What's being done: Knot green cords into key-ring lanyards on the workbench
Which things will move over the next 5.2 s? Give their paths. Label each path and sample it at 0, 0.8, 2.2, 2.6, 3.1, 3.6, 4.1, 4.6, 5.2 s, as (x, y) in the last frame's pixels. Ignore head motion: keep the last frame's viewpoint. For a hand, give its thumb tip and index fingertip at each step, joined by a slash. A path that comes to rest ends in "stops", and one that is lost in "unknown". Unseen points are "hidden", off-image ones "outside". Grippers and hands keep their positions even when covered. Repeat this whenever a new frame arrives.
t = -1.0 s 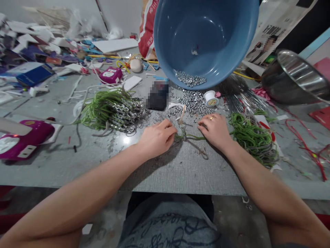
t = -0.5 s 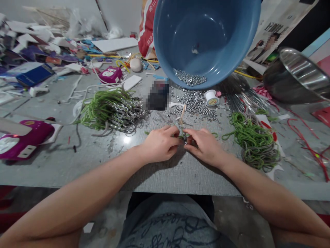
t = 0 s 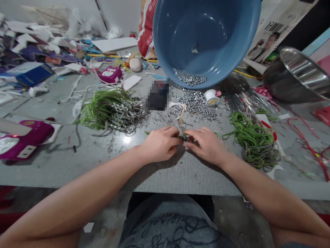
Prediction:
left hand: (173, 144)/(180, 144) (185, 143)/(182, 140) (186, 138)/(180, 145) (182, 139)/(181, 143) (178, 144)/(180, 144) (179, 145)/(180, 144) (181, 143)/(180, 144) (179, 144)/(179, 146) (161, 141)/(159, 144)
right hand: (183, 144)/(183, 135) (197, 130)/(199, 132) (187, 142)/(185, 143) (188, 141)/(185, 143) (191, 140)/(191, 144) (187, 142)/(187, 145) (186, 143)/(186, 146) stops

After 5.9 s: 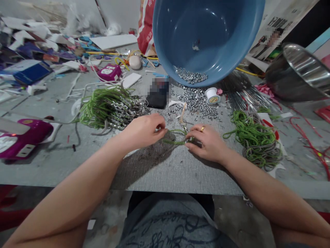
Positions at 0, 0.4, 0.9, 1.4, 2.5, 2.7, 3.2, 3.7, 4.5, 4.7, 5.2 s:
left hand: (165, 130)/(161, 131) (160, 132)/(157, 134) (177, 127)/(173, 133) (186, 133)/(182, 139) (183, 138)/(184, 141) (182, 136)/(184, 139) (184, 138)/(184, 140) (181, 138)/(184, 141) (184, 139)/(186, 142) (182, 140)/(184, 144) (177, 143)/(178, 147)
right hand: (186, 144)/(186, 139) (179, 164)/(171, 150) (181, 146)/(180, 144) (181, 140)/(188, 148) (191, 138)/(191, 139) (190, 137)/(188, 135) (189, 137)/(189, 139) (193, 129)/(189, 135) (186, 135)/(189, 142) (185, 138)/(188, 144) (186, 147)/(187, 144)

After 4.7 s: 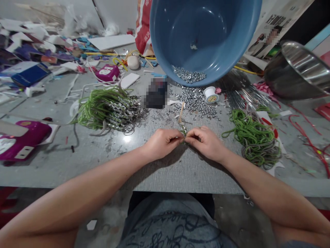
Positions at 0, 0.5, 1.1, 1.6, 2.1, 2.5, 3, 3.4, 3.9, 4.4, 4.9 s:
left hand: (181, 139)/(183, 143) (175, 143)/(177, 147) (177, 144)/(179, 146) (180, 143)/(178, 146) (178, 143)/(179, 146) (179, 144)/(179, 146) (181, 146)/(180, 143) stops
right hand: (183, 138)/(187, 143) (185, 146)/(186, 143) (186, 146)/(185, 143) (185, 146)/(184, 142) (186, 144)/(187, 145) (187, 145)/(187, 147) (188, 145)/(190, 150) (191, 143)/(192, 148) (187, 143)/(186, 144) (194, 140)/(194, 143) (200, 140)/(201, 142)

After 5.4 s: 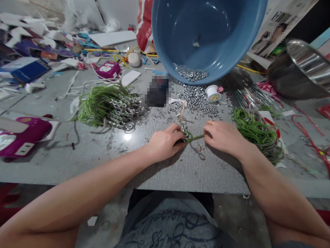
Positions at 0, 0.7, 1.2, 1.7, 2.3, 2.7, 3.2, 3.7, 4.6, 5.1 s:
green and grey beaded cord lanyard: (188, 137) (186, 137) (186, 136) (185, 136) (183, 134) (184, 134) (184, 134) (186, 137) (184, 131) (183, 136)
left hand: (182, 143)/(182, 140) (182, 144)/(182, 140) (182, 143)/(182, 141) (181, 144)/(182, 141) (182, 143)/(183, 142) (180, 143)/(182, 142) (181, 142)/(181, 141) (181, 143)/(182, 140) (174, 134)/(179, 139) (173, 139)/(181, 140)
right hand: (208, 134)/(209, 137) (193, 137)/(183, 135) (197, 147)/(190, 150) (189, 143)/(189, 147) (187, 138)/(183, 140) (187, 143)/(187, 145) (186, 139)/(186, 140) (187, 148)/(186, 132) (178, 152)/(169, 149) (184, 137)/(184, 140)

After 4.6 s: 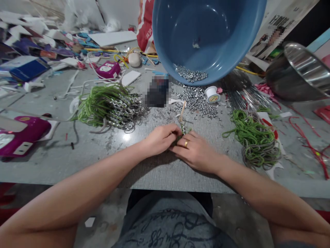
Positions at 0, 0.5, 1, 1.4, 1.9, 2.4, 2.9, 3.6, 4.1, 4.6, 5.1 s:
left hand: (174, 135)/(179, 139) (172, 139)/(181, 140) (181, 137)/(181, 141) (179, 138)/(179, 144) (180, 142)/(182, 144) (178, 142)/(180, 145) (177, 141)/(179, 145) (179, 142)/(179, 145) (183, 147)/(181, 139) (183, 150)/(176, 131) (175, 151)/(160, 127)
right hand: (177, 152)/(169, 149) (184, 137)/(184, 140) (189, 134)/(187, 131) (180, 146)/(184, 145) (183, 148)/(186, 146) (186, 144)/(186, 142) (184, 148)/(186, 148) (184, 159)/(183, 159) (187, 142)/(183, 130) (184, 147)/(190, 127) (194, 144)/(210, 125)

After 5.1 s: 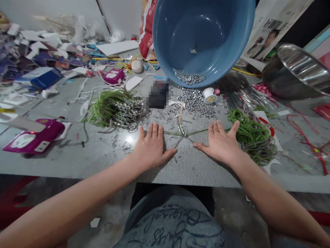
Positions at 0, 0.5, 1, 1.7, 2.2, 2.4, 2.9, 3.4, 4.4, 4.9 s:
left hand: (174, 148)/(161, 126) (176, 133)/(176, 129) (176, 136)/(176, 138) (172, 144)/(176, 138) (174, 146)/(180, 134) (174, 147)/(180, 134) (169, 146)/(179, 138) (180, 143)/(174, 139) (168, 151)/(166, 155) (179, 146)/(165, 149)
right hand: (193, 142)/(209, 125) (190, 134)/(188, 129) (185, 136)/(185, 138) (187, 138)/(184, 137) (188, 141)/(184, 139) (187, 141)/(184, 140) (190, 140)/(188, 138) (187, 141)/(187, 142) (195, 151)/(197, 154) (184, 147)/(193, 148)

